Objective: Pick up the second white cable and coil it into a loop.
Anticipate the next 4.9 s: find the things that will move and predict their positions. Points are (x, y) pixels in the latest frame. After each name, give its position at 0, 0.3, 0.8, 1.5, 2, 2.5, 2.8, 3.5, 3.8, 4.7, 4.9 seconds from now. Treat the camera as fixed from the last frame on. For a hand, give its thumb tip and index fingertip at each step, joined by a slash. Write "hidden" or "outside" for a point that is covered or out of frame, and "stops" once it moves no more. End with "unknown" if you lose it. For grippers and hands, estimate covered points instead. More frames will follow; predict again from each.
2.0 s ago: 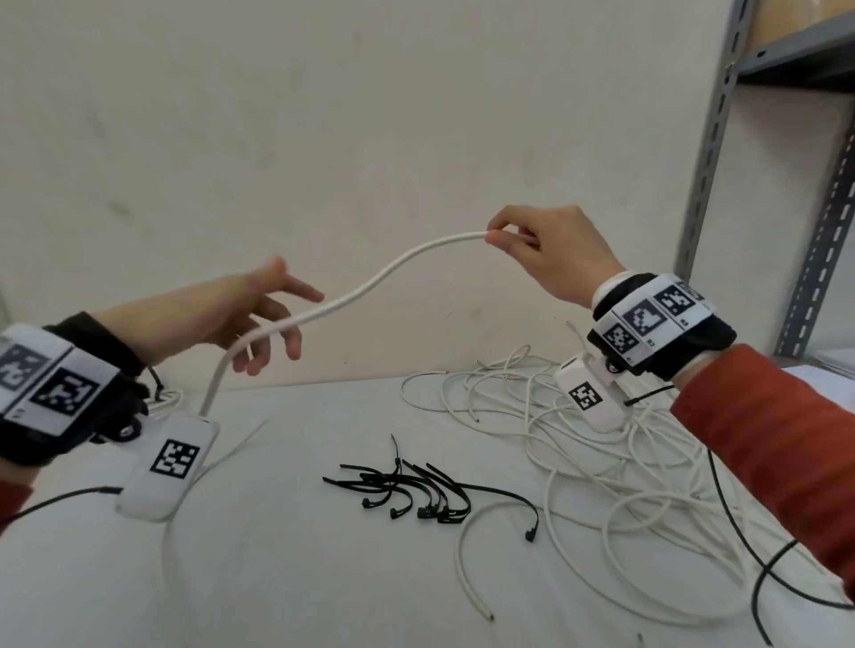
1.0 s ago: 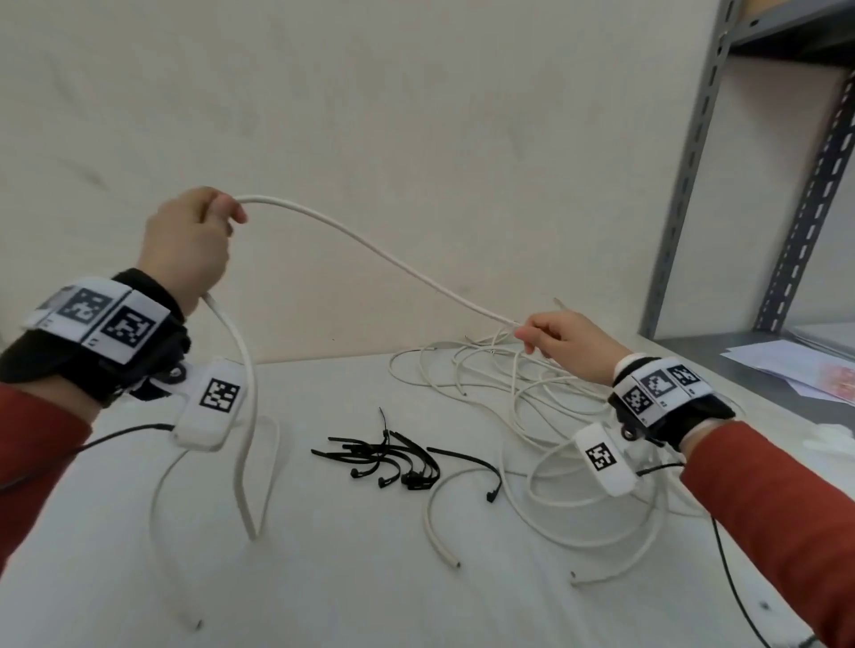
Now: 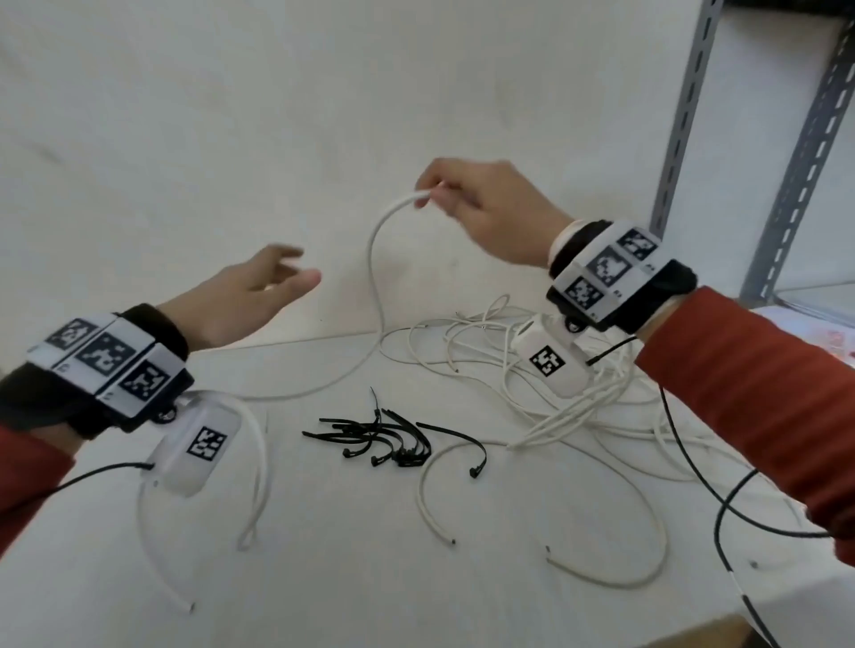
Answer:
white cable: (373, 267) (330, 353) (377, 209) (362, 214) (390, 314) (343, 352) (318, 311) (372, 210) (397, 295) (320, 302) (309, 304)
left hand: (325, 265)/(310, 254) (348, 215)/(360, 240) (250, 156)/(269, 187) (217, 272)/(241, 269) (243, 394)/(310, 364) (231, 331)/(300, 322) (222, 303)/(278, 291) (211, 298)/(222, 276) (250, 359)/(296, 333) (271, 293)/(301, 299) (272, 275)/(301, 315)
right hand: (434, 188)/(421, 201) (363, 223)/(350, 219) (511, 283)/(513, 311) (536, 201)/(498, 188) (446, 183)/(446, 176) (368, 331)/(367, 341) (341, 312)/(369, 356) (524, 167)/(523, 159) (463, 170)/(452, 173) (333, 255)/(360, 325) (342, 242)/(352, 315)

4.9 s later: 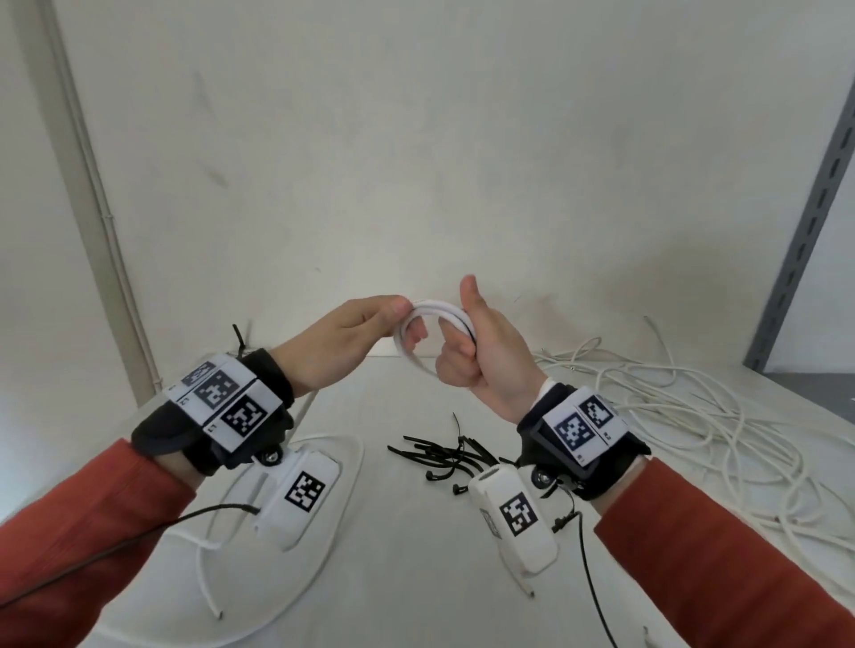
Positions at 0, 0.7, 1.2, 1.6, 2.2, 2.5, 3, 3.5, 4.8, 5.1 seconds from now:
white cable: (434, 331) (491, 298) (567, 252) (536, 261) (455, 340) (458, 321) (433, 340) (427, 336) (520, 225) (475, 264)
left hand: (409, 302)/(422, 340) (401, 311)/(401, 343) (360, 336)/(366, 320) (375, 375)/(417, 355) (410, 319)/(413, 314) (427, 292)/(450, 319) (418, 284)/(393, 332) (426, 278)/(395, 334) (417, 353)/(442, 339) (405, 313)/(407, 307)
right hand: (469, 276)/(474, 346) (535, 265)/(544, 310) (647, 243)/(645, 253) (572, 213)/(561, 218) (450, 314)/(454, 377) (489, 261)/(497, 336) (464, 281)/(449, 345) (444, 294)/(450, 333) (521, 189)/(514, 205) (440, 292)/(446, 303)

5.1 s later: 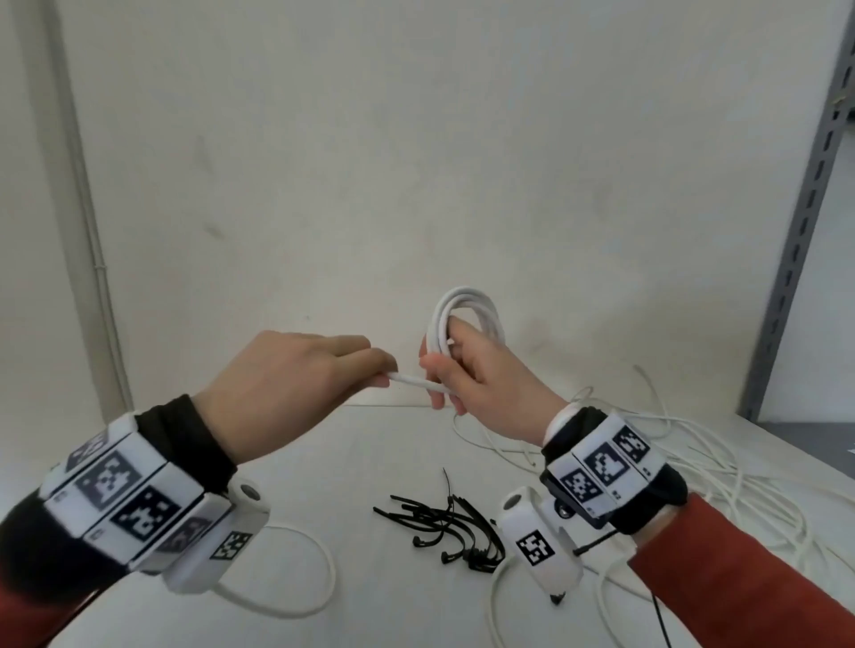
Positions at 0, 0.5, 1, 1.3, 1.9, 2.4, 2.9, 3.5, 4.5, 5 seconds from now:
white cable: (460, 327) (449, 376) (579, 294) (551, 323) (442, 383) (481, 370) (597, 310) (484, 377) (504, 350) (500, 387)
left hand: (387, 381)/(391, 371) (381, 325)/(390, 331) (348, 389)/(352, 382) (323, 419)/(369, 395) (377, 364)/(368, 364) (327, 335)/(387, 288) (308, 422)/(368, 385) (331, 353)/(354, 359) (389, 398)/(391, 389) (302, 320)/(311, 324)
right hand: (425, 353)/(431, 365) (474, 310)/(481, 394) (648, 270)/(635, 292) (599, 273)/(592, 288) (420, 395)/(428, 419) (531, 316)/(514, 385) (666, 262)/(633, 275) (452, 403)/(461, 413) (584, 306)/(550, 353) (514, 346)/(547, 392)

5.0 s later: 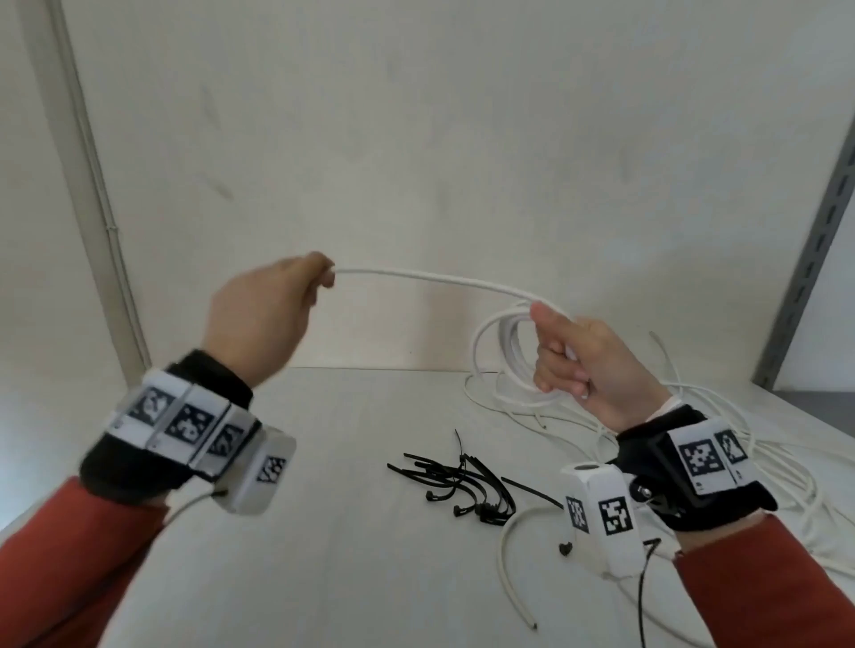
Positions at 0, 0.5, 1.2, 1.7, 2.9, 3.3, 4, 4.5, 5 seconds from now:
white cable: (518, 345) (512, 390) (407, 384) (415, 376) (406, 350) (414, 350) (436, 377) (424, 402) (431, 407)
left hand: (316, 277)/(326, 281) (311, 172)/(309, 181) (414, 380)/(411, 341) (405, 302)/(397, 355) (366, 301)/(389, 324) (373, 304)/(398, 330) (404, 361)/(424, 351) (407, 354)/(430, 345) (412, 365)/(406, 372)
right hand: (535, 302)/(566, 350) (547, 338)/(551, 399) (428, 292)/(443, 362) (439, 298)/(430, 341) (445, 344)/(442, 340) (426, 351)/(421, 349) (447, 345)/(445, 338) (423, 347)/(430, 357) (426, 349)/(445, 362)

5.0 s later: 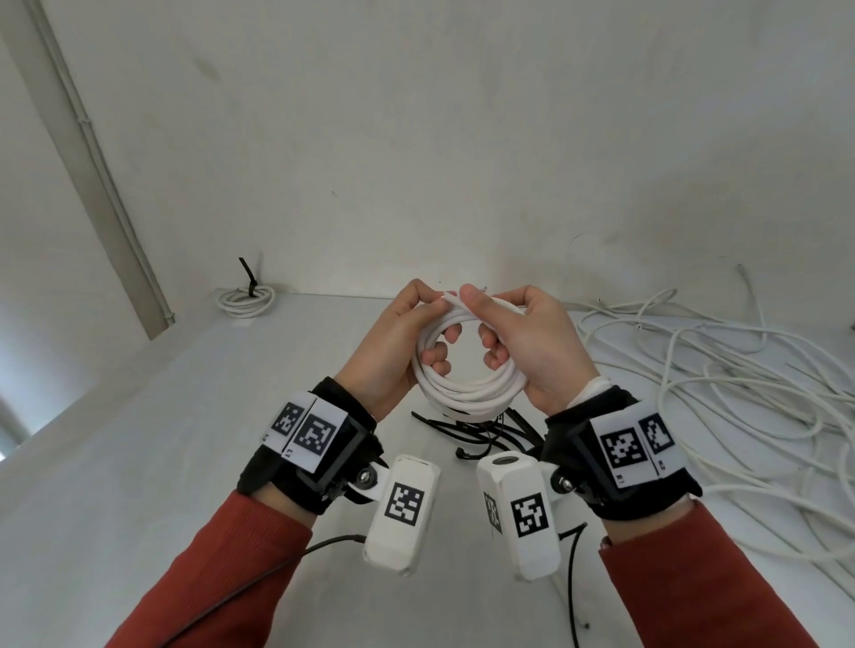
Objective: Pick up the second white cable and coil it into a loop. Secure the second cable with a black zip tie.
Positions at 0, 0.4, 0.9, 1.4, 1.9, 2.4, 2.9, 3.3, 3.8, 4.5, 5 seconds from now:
white cable: (468, 357) (465, 362) (422, 362) (403, 340) (418, 326) (418, 316) (472, 349) (492, 368) (494, 371) (486, 351) (493, 358)
black zip tie: hidden hidden hidden (442, 403) (457, 355) (427, 326) (465, 282) (488, 307) (496, 297) (480, 286) (490, 279)
left hand: (446, 302)/(438, 312) (451, 294)/(442, 317) (405, 302)/(402, 315) (378, 282)/(381, 299) (397, 265)/(399, 278) (398, 255)/(400, 262) (456, 281)/(456, 291) (485, 301)/(472, 314) (485, 302)/(472, 314) (469, 282)/(470, 286) (479, 284)/(477, 293)
right hand: (465, 282)/(488, 299) (472, 284)/(490, 307) (470, 401)/(467, 401) (458, 426)/(463, 422) (465, 347)/(468, 352) (440, 327)/(443, 323) (466, 290)/(471, 274) (485, 276)/(486, 278) (510, 265)/(524, 251) (509, 274)/(498, 268) (513, 265)/(508, 257)

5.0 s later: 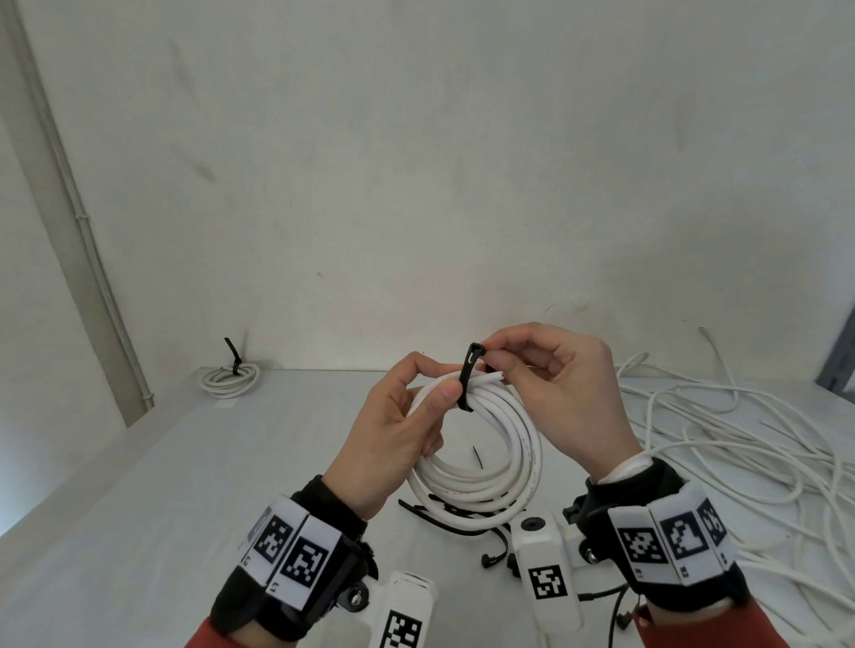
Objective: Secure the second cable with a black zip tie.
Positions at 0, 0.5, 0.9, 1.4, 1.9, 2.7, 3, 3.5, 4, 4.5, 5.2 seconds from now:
white cable: (476, 450) (474, 453) (467, 451) (458, 451) (433, 420) (421, 405) (418, 392) (424, 384) (406, 398) (375, 407) (392, 362)
black zip tie: (469, 369) (469, 368) (473, 380) (482, 386) (470, 376) (439, 364) (443, 368) (447, 377) (435, 372) (365, 350) (397, 304)
left hand: (458, 377)/(457, 387) (454, 385)/(451, 389) (462, 387)/(454, 393) (472, 397)/(460, 401) (456, 405)/(441, 393) (427, 368)/(419, 365) (423, 365)/(426, 359) (435, 378)/(442, 366) (413, 364)/(412, 358) (338, 344)/(344, 359) (363, 373)/(378, 362)
right hand: (489, 354)/(484, 349) (493, 352)/(484, 352) (487, 355)/(478, 354) (496, 364)/(491, 328) (476, 360)/(486, 387) (447, 392)/(434, 382) (449, 395)/(430, 388) (451, 369)/(444, 397) (445, 359)/(421, 391) (383, 394)/(375, 393) (421, 348)/(397, 364)

